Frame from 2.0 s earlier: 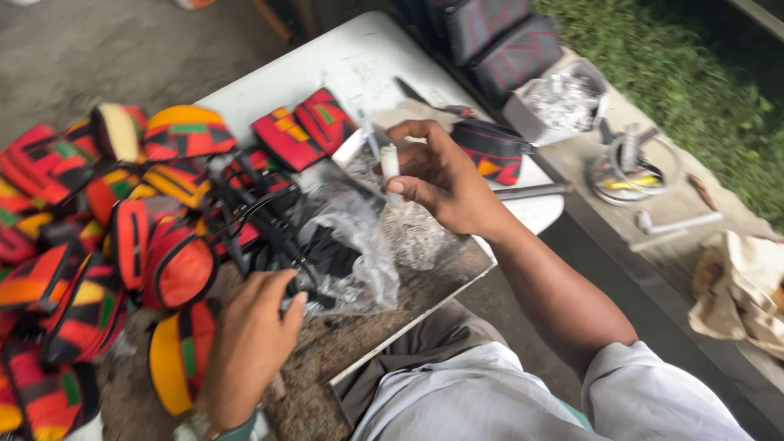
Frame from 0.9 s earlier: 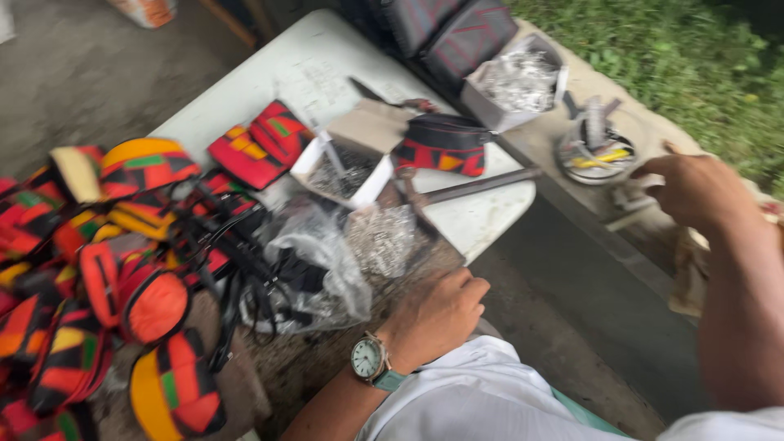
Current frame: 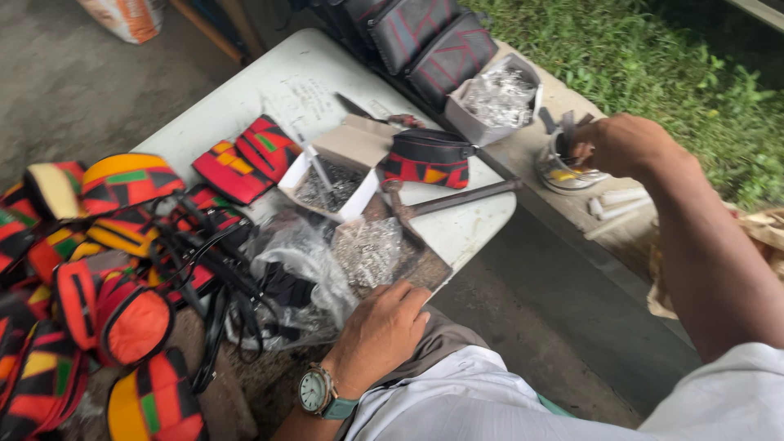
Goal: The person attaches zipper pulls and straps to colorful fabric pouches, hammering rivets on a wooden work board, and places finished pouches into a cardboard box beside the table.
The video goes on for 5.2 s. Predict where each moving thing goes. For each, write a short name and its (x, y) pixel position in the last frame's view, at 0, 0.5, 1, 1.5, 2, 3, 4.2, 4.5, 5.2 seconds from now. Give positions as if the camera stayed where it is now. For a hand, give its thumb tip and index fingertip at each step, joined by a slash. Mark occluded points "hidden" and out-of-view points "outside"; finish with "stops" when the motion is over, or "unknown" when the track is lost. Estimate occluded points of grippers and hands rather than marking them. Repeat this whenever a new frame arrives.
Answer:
patchwork pouch with black top and wrist strap: (428, 158) (428, 158) (435, 130) (472, 130) (446, 144) stops
small white box of metal fittings with open lid flap: (328, 185) (328, 185) (328, 185) (333, 145) (335, 129) (327, 120) stops
small clear bag of silver rivets: (368, 252) (368, 252) (368, 252) (368, 252) (368, 252) (368, 252) (372, 257) (364, 260) (356, 270)
left hand: (424, 319)/(424, 299) (343, 358)/(338, 339) (317, 267)/(303, 247) (337, 187)/(334, 190) (345, 168)/(343, 168) (230, 241)/(223, 228) (372, 276)/(372, 274) (365, 279)/(366, 269) (199, 347)/(182, 334)
right hand: (583, 159)/(567, 145) (474, 171)/(464, 155) (433, 146)/(430, 97) (478, 136)/(477, 87) (442, 147)/(440, 104) (350, 182)/(337, 180) (333, 170)/(326, 170) (332, 177)/(327, 175) (368, 250)/(360, 242)

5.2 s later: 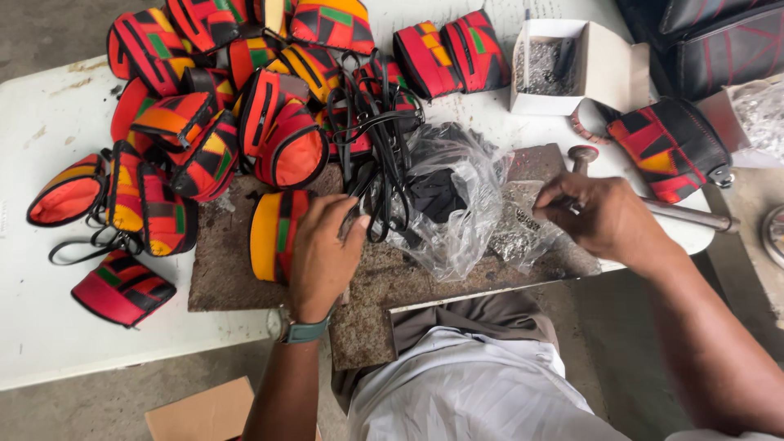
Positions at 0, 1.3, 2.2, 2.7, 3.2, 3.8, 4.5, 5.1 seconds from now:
clear plastic bag of black tabs: (441, 198) (441, 198) (428, 201) (450, 192) (471, 171) (477, 183) (450, 177) (463, 171)
left hand: (365, 218)/(354, 199) (502, 257)/(495, 252) (352, 201)/(346, 198) (422, 192)/(408, 154) (411, 118)/(410, 121) (378, 123)/(389, 127) (357, 182)/(357, 174) (468, 207)/(434, 163)
right hand: (548, 216)/(544, 205) (562, 200)/(550, 183) (452, 156)/(448, 148) (456, 167)/(462, 139) (558, 172)/(550, 141) (548, 150)/(528, 135) (416, 199)/(427, 184) (525, 119)/(520, 109)

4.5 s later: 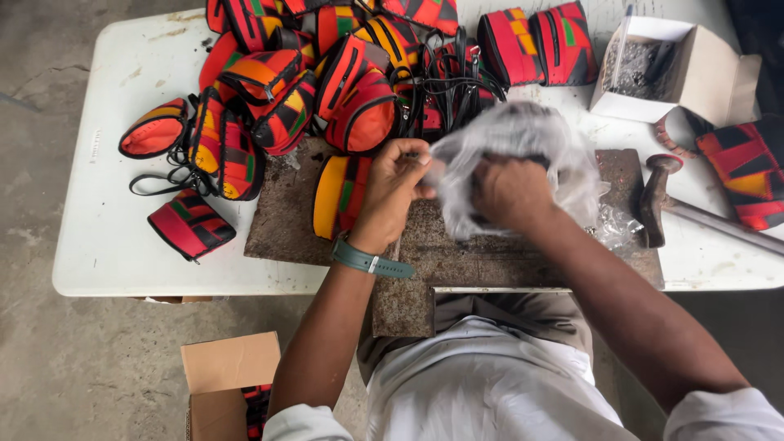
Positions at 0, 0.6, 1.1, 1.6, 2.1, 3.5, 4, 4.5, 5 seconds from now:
patchwork pouch with black top and wrist strap: (747, 173) (747, 173) (747, 173) (747, 173) (747, 173) (747, 173) (747, 173) (748, 178) (737, 140)
clear plastic bag of black tabs: (514, 169) (539, 160) (531, 164) (530, 183) stops
metal rivet punch: hidden (591, 144) (587, 134) (454, 214) (380, 279) (300, 236) (327, 230) (411, 259) (564, 311)
left hand: (425, 159)/(425, 151) (538, 196)/(513, 146) (490, 176)/(464, 142) (450, 184)/(464, 175) (401, 272)/(399, 273) (321, 223)/(310, 209) (349, 219)/(329, 201) (441, 253)/(430, 229) (619, 329)/(580, 249)
right hand: (475, 186)/(488, 174) (619, 113)/(614, 103) (619, 126)/(619, 126) (487, 242)/(479, 222) (485, 251)/(480, 230) (542, 247)/(541, 238) (538, 282)/(537, 246) (777, 201)/outside outside/(743, 207)

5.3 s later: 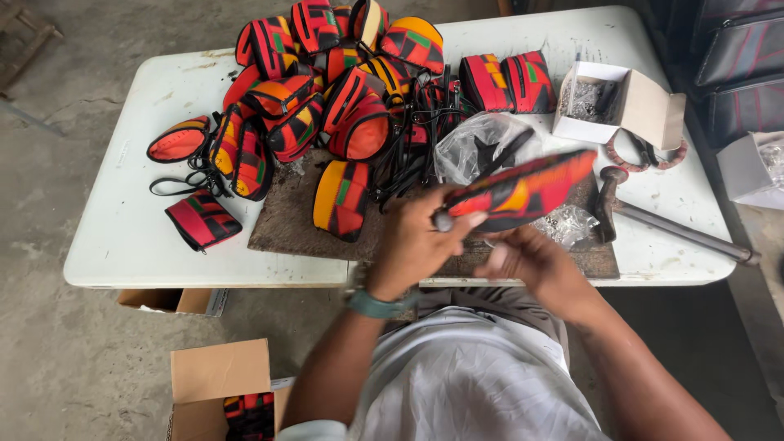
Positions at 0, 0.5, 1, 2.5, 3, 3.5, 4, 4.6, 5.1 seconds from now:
patchwork pouch with black top and wrist strap: (521, 194) (447, 307) (428, 302) (380, 319) (413, 332) (420, 330) (397, 315) (404, 316) (414, 321)
metal rivet punch: (442, 222) (418, 279) hidden (357, 277) (427, 305) (375, 256) (367, 264) (388, 289) (407, 294)
left hand: (482, 214)/(475, 198) (423, 294)/(423, 279) (413, 280)/(413, 267) (385, 270)/(373, 272) (427, 325)/(428, 317) (384, 263)/(388, 239) (381, 271)/(379, 265) (402, 296)/(402, 283) (407, 302)/(409, 287)
right hand: (494, 266)/(487, 243) (453, 308)/(420, 287) (445, 299)/(428, 270) (407, 321)/(406, 290) (446, 359)/(437, 332) (459, 355)/(447, 334) (434, 321)/(415, 303) (437, 317)/(424, 301) (553, 254)/(568, 245)

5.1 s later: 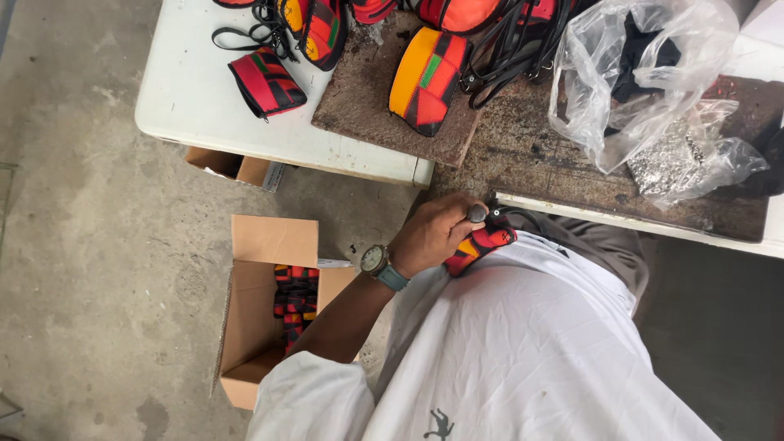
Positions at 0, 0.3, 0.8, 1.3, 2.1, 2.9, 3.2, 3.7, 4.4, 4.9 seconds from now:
metal rivet punch: (477, 214) (476, 214) (481, 216) (485, 214) (477, 220) (447, 204) (461, 217) (387, 215) (467, 189) (475, 201)
metal claw hammer: hidden hidden hidden hidden (558, 110) (577, 117) stops
left hand: (475, 223)/(480, 208) (474, 224)/(479, 209) (476, 226)/(481, 211) (481, 227)/(483, 211) (474, 226)/(481, 212) (478, 223)/(482, 212) (471, 229)/(475, 215) (394, 224)/(393, 208) (485, 198)/(480, 188) (481, 217)/(481, 199)
right hand: (674, 204)/(700, 198) (656, 190)/(676, 180) (655, 183)/(670, 161) (674, 197)/(682, 161) (571, 147)/(576, 104) (512, 252)/(508, 197) (495, 266)/(506, 229) (496, 253)/(475, 231) (498, 249)/(480, 227) (500, 256)/(491, 222)

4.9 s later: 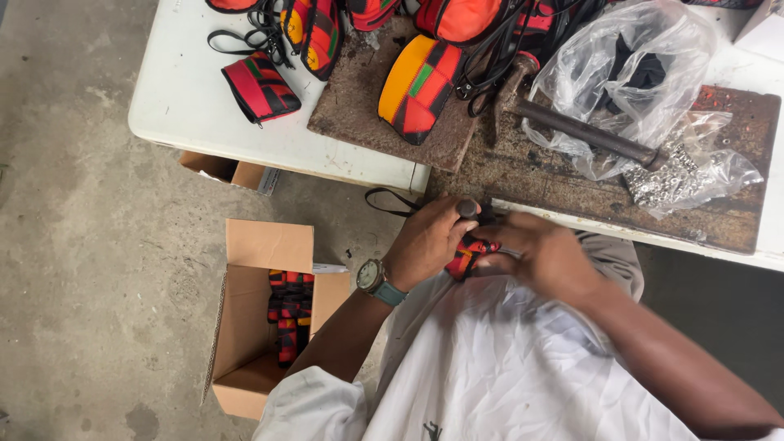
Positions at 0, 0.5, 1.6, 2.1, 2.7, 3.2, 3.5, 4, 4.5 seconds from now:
patchwork pouch with black top and wrist strap: (472, 255) (473, 253) (472, 255) (474, 254) (475, 256) (516, 254) (689, 89) (657, 51) (604, 71)
metal rivet punch: (467, 209) (470, 219) (477, 215) (470, 219) (459, 217) (478, 101) hidden hidden hidden
metal claw hammer: (571, 127) (550, 124) hidden (586, 150) (576, 169) stops
left hand: (472, 225)/(472, 208) (469, 231)/(470, 217) (476, 229)/(476, 216) (474, 230)/(472, 216) (471, 226)/(470, 214) (485, 124)/(469, 117) (496, 129)/(480, 117) (595, 10)/outside (568, 41)/(562, 17)
right hand: (491, 265)/(482, 231) (550, 140)/(563, 119) (633, 197)/(639, 167) (604, 175)/(613, 141) (482, 272)/(498, 225) (552, 264)/(560, 232) (747, 114)/(775, 82) (675, 107)/(724, 41) outside

